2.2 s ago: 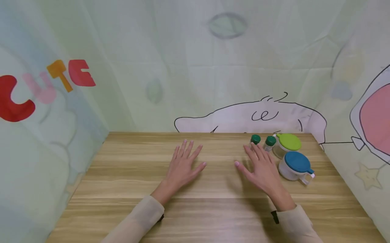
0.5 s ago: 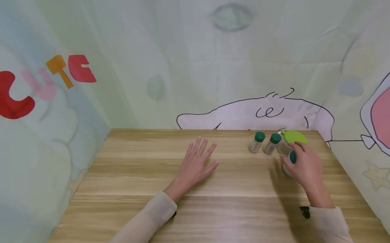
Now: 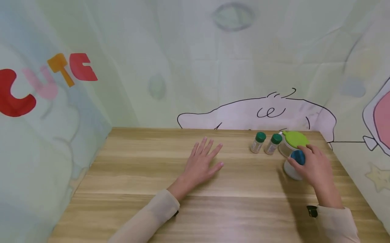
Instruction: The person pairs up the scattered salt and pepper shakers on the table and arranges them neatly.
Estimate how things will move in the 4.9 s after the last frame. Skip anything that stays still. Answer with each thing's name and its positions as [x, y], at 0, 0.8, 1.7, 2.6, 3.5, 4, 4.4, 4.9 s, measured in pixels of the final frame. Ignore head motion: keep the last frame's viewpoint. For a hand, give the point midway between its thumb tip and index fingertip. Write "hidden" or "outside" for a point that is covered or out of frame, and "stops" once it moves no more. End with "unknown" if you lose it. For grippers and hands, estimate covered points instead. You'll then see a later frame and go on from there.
left hand: [215, 153] [221, 151] [230, 149] [235, 150] [239, 147] [244, 146] [246, 145] [250, 147]

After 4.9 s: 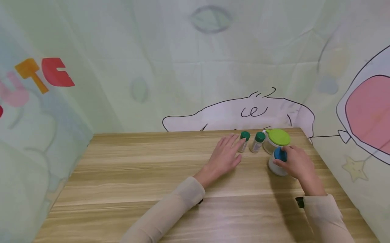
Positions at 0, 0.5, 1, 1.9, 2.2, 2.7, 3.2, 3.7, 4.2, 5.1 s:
small shaker with green cap: [243, 142] [243, 142] [243, 142] hidden hidden hidden [244, 141] [244, 141] [240, 140] [227, 142]
left hand: [235, 146] [240, 144] [242, 141] [241, 138] [242, 137] [241, 137] [240, 137] [239, 137] [235, 137] [224, 137]

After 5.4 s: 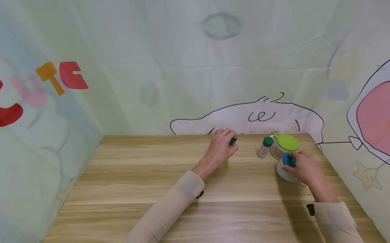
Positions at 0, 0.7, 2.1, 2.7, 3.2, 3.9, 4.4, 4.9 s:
small shaker with green cap: [231, 145] [222, 146] [194, 147] [178, 149] [166, 150] [156, 151] stops
left hand: [228, 140] [220, 142] [191, 141] [175, 143] [163, 144] [152, 145] stops

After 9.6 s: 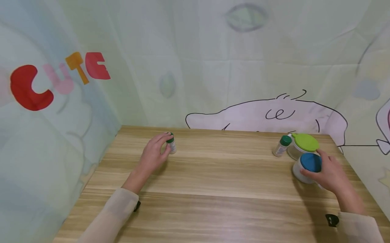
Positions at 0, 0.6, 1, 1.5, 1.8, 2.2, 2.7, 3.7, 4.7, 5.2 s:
seasoning jar with blue lid: [308, 168] [308, 168] [308, 168] [308, 168] [301, 169] [299, 167] [294, 166] [268, 163] [241, 157] [230, 156]
right hand: [302, 159] [303, 159] [303, 159] [297, 160] [292, 160] [289, 158] [284, 157] [258, 155] [232, 149] [222, 149]

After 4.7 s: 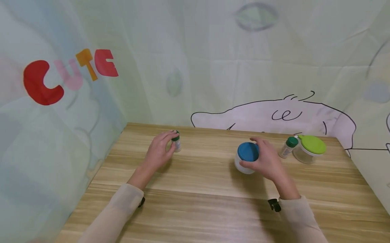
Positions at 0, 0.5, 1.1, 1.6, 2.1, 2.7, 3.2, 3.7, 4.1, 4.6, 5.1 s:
seasoning jar with blue lid: [247, 157] [236, 156] [224, 155] [214, 150] [209, 147] [203, 145] [199, 146] stops
right hand: [237, 149] [227, 148] [214, 147] [203, 143] [198, 140] [193, 136] [189, 138] [187, 138] [187, 138] [186, 139] [188, 142]

